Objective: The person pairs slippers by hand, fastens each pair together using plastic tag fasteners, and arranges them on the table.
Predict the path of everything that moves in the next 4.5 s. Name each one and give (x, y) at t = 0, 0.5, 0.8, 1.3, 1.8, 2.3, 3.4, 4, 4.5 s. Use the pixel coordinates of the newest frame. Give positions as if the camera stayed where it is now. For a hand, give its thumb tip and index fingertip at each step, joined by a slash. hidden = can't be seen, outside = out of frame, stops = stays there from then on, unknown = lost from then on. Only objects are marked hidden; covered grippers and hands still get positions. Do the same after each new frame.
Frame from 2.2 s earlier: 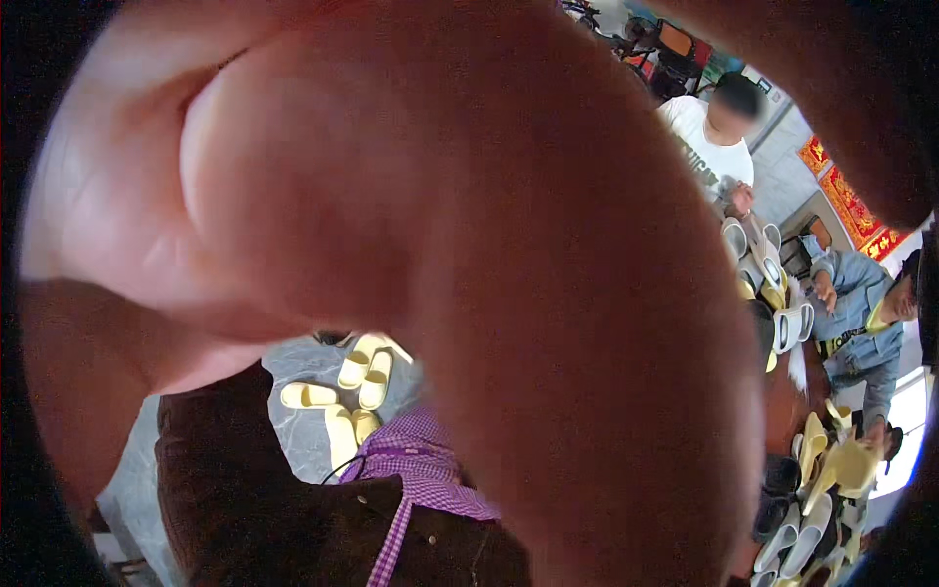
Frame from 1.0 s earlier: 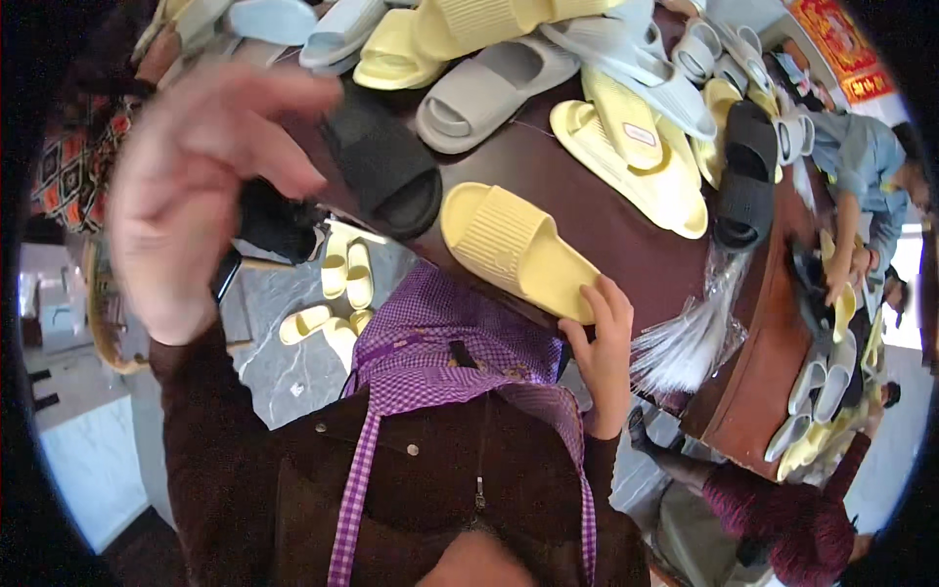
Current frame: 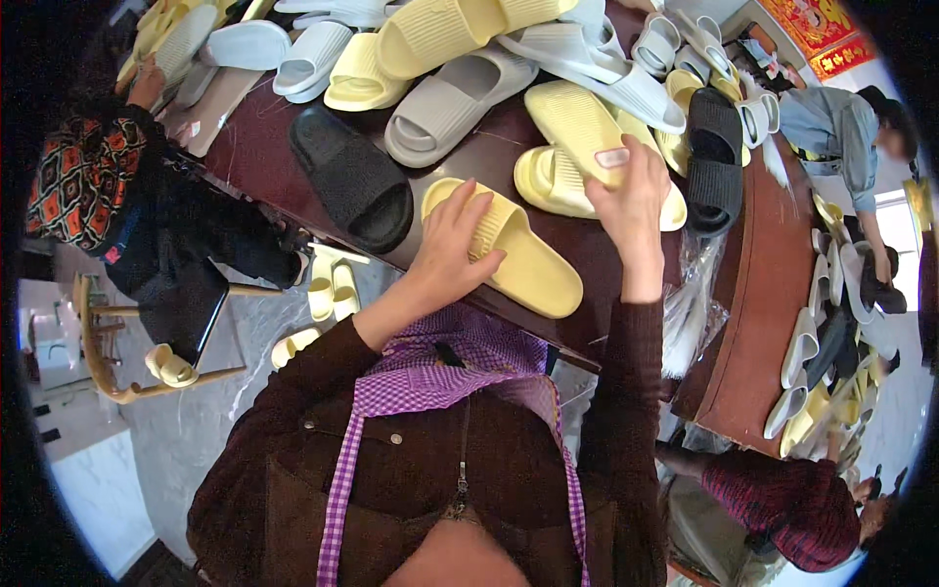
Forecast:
yellow slipper: (506, 249) (511, 248) (510, 254) (492, 256) (502, 270) stops
yellow slipper with label: (584, 135) (651, 216) (685, 260) (688, 279) (705, 275) (771, 279) (675, 257) (640, 283) (662, 311)
yellow slipper: (634, 129) (634, 129) (634, 129) (634, 129) (634, 129) (658, 212) (573, 266) (537, 252) (526, 253)
left hand: (495, 256)/(485, 197) (492, 247)/(487, 194) (486, 246)/(486, 194) (462, 228)/(479, 184) (530, 231)/(543, 183) (599, 251)/(591, 205) (548, 171)/(559, 160) (530, 113)/(551, 118) (528, 107)/(554, 111)
right hand: (597, 178)/(629, 138) (611, 269)/(665, 237) (611, 289)/(677, 264) (620, 309)/(681, 290) (677, 343)/(677, 302) (726, 355)/(722, 297) (708, 331)/(672, 294) (619, 359)/(657, 330) (596, 360)/(682, 333)

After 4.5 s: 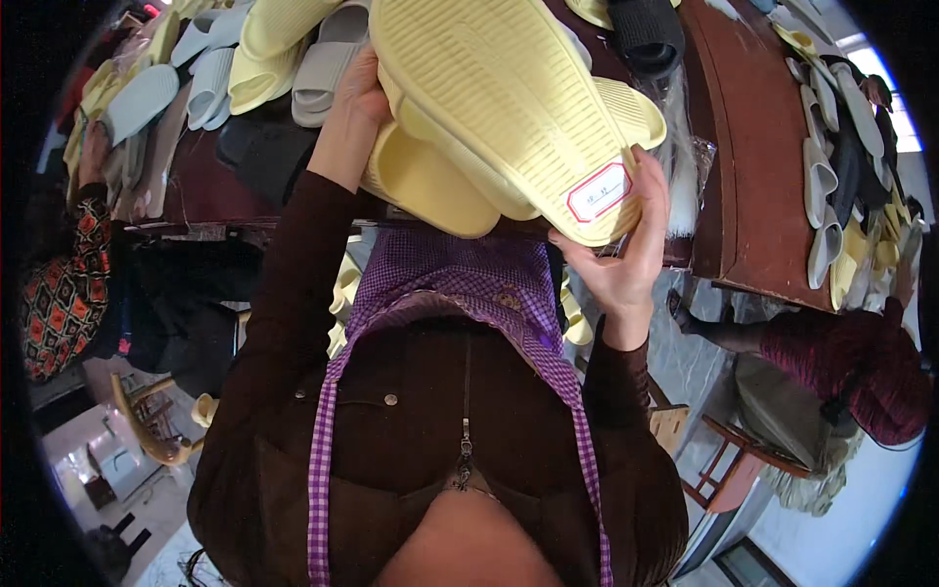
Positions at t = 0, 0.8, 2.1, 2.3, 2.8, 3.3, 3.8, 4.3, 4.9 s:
yellow slipper with label: (514, 103) (425, 96) outside (530, 55) (530, 36) (808, 45) (760, 43) stops
yellow slipper: (448, 154) hidden (526, 87) (545, 126) (540, 121) (799, 96) (795, 124) stops
yellow slipper: (631, 117) (631, 117) (631, 117) (631, 117) (631, 117) (631, 117) (599, 101) (609, 87) (646, 79)
yellow slipper: (471, 89) (471, 89) (471, 89) (471, 89) (471, 89) (471, 89) (541, 119) (533, 72) (582, 27)
left hand: (388, 27)/(417, 17) (384, 26)/(413, 4) outside outside/(525, 9) (504, 14)/(515, 31) (432, 8)/(437, 1) (494, 126)/(481, 81) (491, 105)/(456, 44) (377, 124)/(324, 73)
right hand: (553, 230)/(635, 162) (541, 234)/(595, 176) (660, 213)/(664, 166) (656, 200)/(638, 172) (601, 190)/(609, 157) (801, 146)/(777, 125) (628, 141)/(638, 89) (652, 128)/(670, 92) (686, 135)/(707, 112)

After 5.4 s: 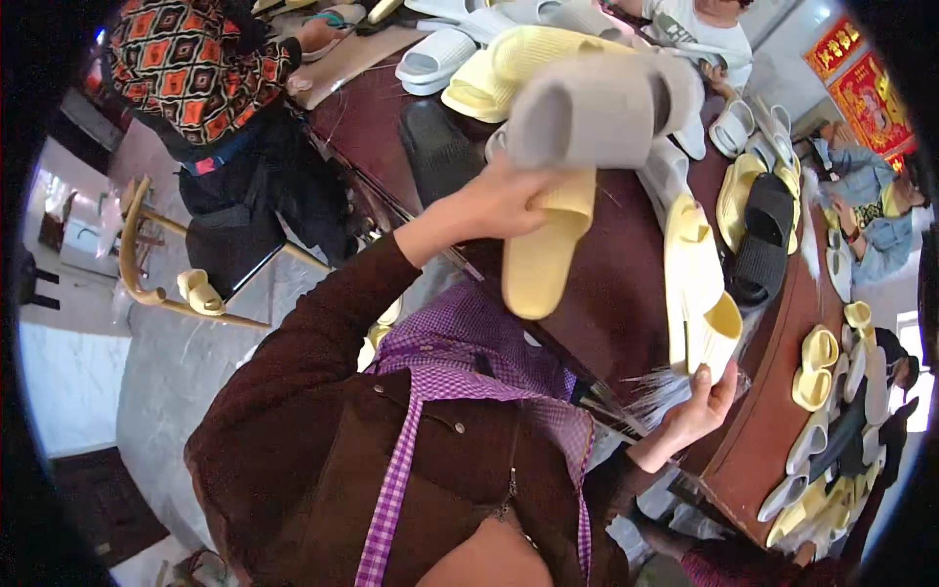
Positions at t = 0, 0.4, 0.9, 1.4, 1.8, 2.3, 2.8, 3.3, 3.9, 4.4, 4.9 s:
yellow slipper: (709, 316) (696, 318) (676, 337) (638, 349) (638, 334) (639, 344) (660, 317) (641, 348) (650, 356) (636, 388) (629, 382)
yellow slipper: (693, 257) (670, 255) (698, 264) (668, 277) (670, 281) (674, 289) (679, 257) (697, 295) (722, 362) (713, 407) (717, 388)
nested pair of gray slippers: (602, 112) (568, 106) (631, 247) stops
left hand: (538, 211)/(566, 165) (521, 184)/(532, 153) (607, 259)/(615, 216) (613, 307)/(629, 254) (613, 306)/(628, 254) (612, 314)/(626, 260) (626, 324)/(637, 255) (620, 296)/(638, 320) (595, 322)/(607, 320) (570, 360)/(596, 320) (471, 275)/(460, 222)
right hand: (704, 369)/(728, 359) (689, 366)/(715, 357) (677, 344)/(670, 317) (634, 342)/(619, 314) (636, 347)/(622, 318) (638, 354)/(623, 325) (629, 362)/(646, 344) (749, 338)/(748, 318) (767, 387)/(764, 357) (750, 435)/(746, 410) (755, 414)/(751, 387)

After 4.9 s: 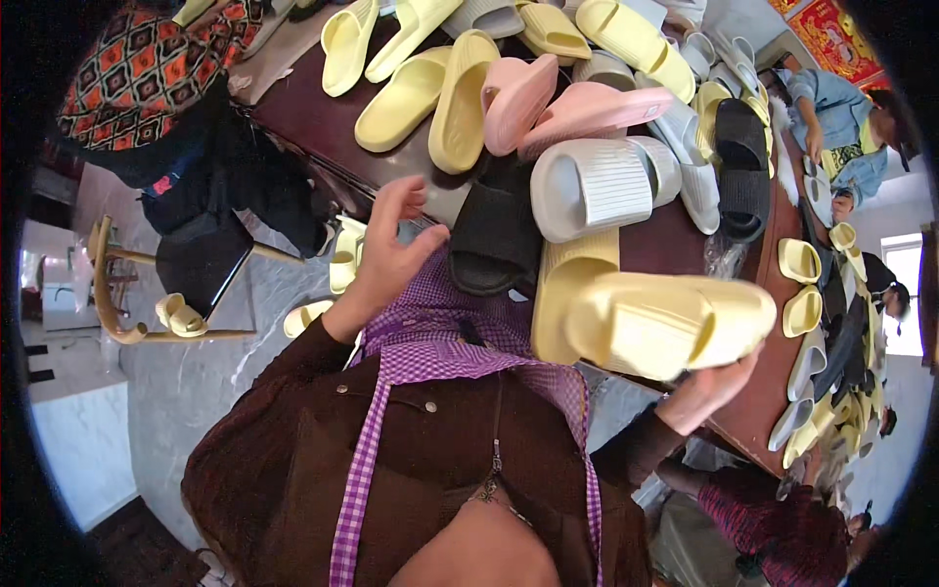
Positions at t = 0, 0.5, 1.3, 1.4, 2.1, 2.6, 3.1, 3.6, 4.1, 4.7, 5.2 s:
yellow slipper: (569, 286) (569, 286) (569, 286) (569, 286) (569, 286) (569, 286) (653, 276) (643, 212) (647, 208) (647, 208) (630, 229)
yellow slipper: (631, 323) (464, 234) (415, 185) (442, 158) (517, 136) (420, 96) (363, 151) (363, 140) (329, 151) (376, 168) (454, 249)
yellow slipper: (719, 320) (524, 136) (454, 91) (474, 63) (541, 77) (453, 23) (372, 68) (373, 61) (333, 71) (407, 70) (538, 191)
nested pair of gray slippers: (602, 185) (602, 185) (602, 185) (602, 185) (602, 185) (602, 185) (625, 173) (606, 73) stops
pair of pink slippers: (560, 112) (544, 65) (672, 53) (745, 67) (870, 266) (811, 345) stops
black slipper: (494, 227) (494, 227) (494, 227) (494, 227) (494, 227) (494, 227) (494, 227) (494, 227) (520, 204) (524, 104) (509, 101)
left hand: (448, 235)/(428, 181) (419, 242)/(448, 183) (365, 170)/(395, 157) (397, 137)/(424, 123) (497, 133)/(479, 93) (389, 120)/(397, 86) (344, 180)/(345, 154) (345, 168)/(347, 143) (313, 188)/(318, 164) (357, 199)/(360, 167) (424, 244)/(439, 215)
right hand: (761, 343)/(752, 316) (612, 59)/(588, 64) (746, 46)/(727, 36) (808, 81)/(788, 60) (880, 292)/(886, 302) (683, 264)/(693, 231) (673, 238)/(690, 204) (678, 197)/(693, 166) (554, 223)/(565, 183) (537, 91)/(556, 77) (665, 224)/(683, 195)

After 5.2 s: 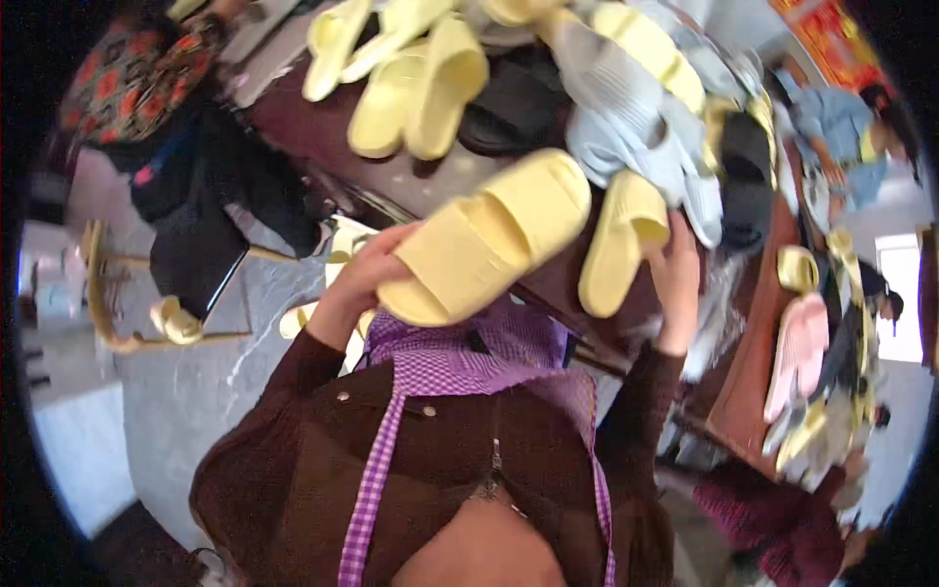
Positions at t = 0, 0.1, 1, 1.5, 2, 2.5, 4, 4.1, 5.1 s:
yellow slipper: (622, 241) (624, 242) (591, 206) (559, 103) (561, 119) stops
yellow slipper: (448, 264) (457, 282) (500, 271) (510, 212) (460, 183) (449, 192) (533, 201) (528, 208) (565, 238)
yellow slipper: (531, 205) (534, 238) (568, 244) (575, 241) (540, 225) (533, 244) (660, 342) (659, 348) (620, 285)
nested pair of gray slippers: (609, 81) (609, 81) (609, 81) (609, 81) (629, 146) (644, 113) (659, 154) stops
left hand: (418, 261)/(432, 228) (433, 270)/(451, 238) (470, 261)/(501, 237) (475, 180)/(480, 163) (424, 126)/(438, 123) (412, 130)/(428, 126) (495, 97)/(500, 94) (504, 101)/(508, 97) (595, 193)/(604, 175)
right hand: (656, 236)/(676, 208) (657, 241)/(671, 219) (624, 171)/(608, 148) (599, 90)/(606, 73) (621, 226)/(623, 203) (638, 197)/(676, 168) (744, 334)/(739, 319) (748, 330)/(742, 314) (702, 363)/(700, 356)

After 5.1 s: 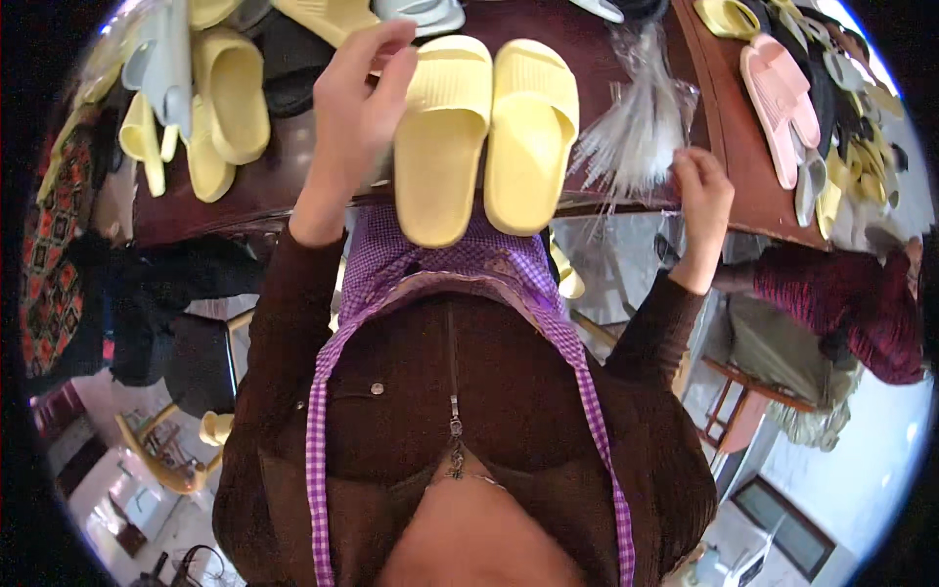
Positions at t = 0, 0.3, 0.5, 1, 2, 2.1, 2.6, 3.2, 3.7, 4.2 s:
bag of plastic tag fasteners: (637, 125) (637, 125) (637, 125) (637, 125) (629, 125) (632, 121) (604, 98) stops
plastic tag fastener: hidden (596, 215) (589, 218) (625, 236) (520, 163) (507, 158) (532, 170) (519, 220) (511, 161) (542, 117)
left hand: (407, 54)/(406, 33) (504, 128)/(509, 105) (575, 182)/(584, 168) (613, 209)/(619, 205) (495, 156)/(514, 171) (488, 154)/(506, 169) (518, 186)/(519, 201) (454, 235)/(456, 221) (480, 185)/(468, 185) (497, 144)/(478, 148)
right hand: (681, 158)/(677, 152) (592, 237)/(588, 227) (579, 245)/(572, 238) (639, 289)/(630, 285) (633, 109)/(621, 85) (652, 106)/(640, 80) (568, 161)/(551, 151) (587, 215)/(585, 210) (541, 145)/(538, 135) (592, 68)/(592, 68)

